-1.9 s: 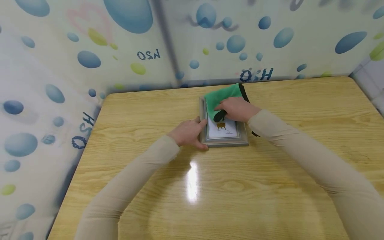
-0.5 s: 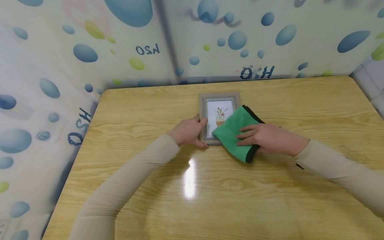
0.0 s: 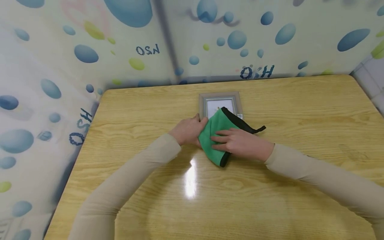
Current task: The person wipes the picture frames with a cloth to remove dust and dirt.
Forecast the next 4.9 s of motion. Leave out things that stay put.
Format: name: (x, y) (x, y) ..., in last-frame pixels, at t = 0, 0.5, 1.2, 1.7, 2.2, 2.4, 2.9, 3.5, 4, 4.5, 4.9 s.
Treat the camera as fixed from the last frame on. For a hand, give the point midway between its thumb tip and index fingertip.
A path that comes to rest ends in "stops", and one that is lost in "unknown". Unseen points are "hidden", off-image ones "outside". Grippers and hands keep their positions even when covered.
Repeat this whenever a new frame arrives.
green cloth with black trim: (223, 135) (227, 135) (235, 134) (223, 135) (225, 135) (236, 134) (226, 135) (230, 135) (243, 123) (236, 101) (219, 87)
left hand: (203, 137) (203, 136) (203, 136) (203, 136) (202, 136) (202, 136) (202, 135) (202, 136) (204, 134) (213, 141) (218, 144)
right hand: (216, 148) (226, 147) (233, 147) (214, 147) (221, 149) (234, 149) (223, 146) (229, 146) (246, 134) (238, 101) (216, 81)

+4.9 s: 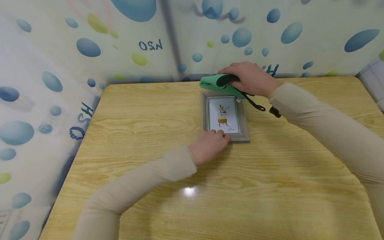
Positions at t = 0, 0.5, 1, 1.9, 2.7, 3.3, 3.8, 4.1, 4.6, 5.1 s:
green cloth with black trim: (222, 85) (207, 97) (204, 118) (206, 97) (204, 119) (203, 115) (204, 96) (204, 108) (202, 122) (204, 103)
left hand: (219, 143) (224, 141) (225, 141) (226, 140) (226, 140) (226, 139) (226, 139) (227, 138) (226, 131) (226, 137)
right hand: (220, 79) (198, 109) (199, 130) (201, 108) (202, 130) (199, 125) (199, 107) (199, 119) (201, 133) (200, 114)

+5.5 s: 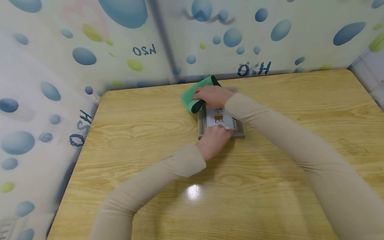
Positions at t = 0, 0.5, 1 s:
green cloth with black trim: (199, 93) (222, 88) (264, 84)
right hand: (195, 101) (223, 85) (266, 83)

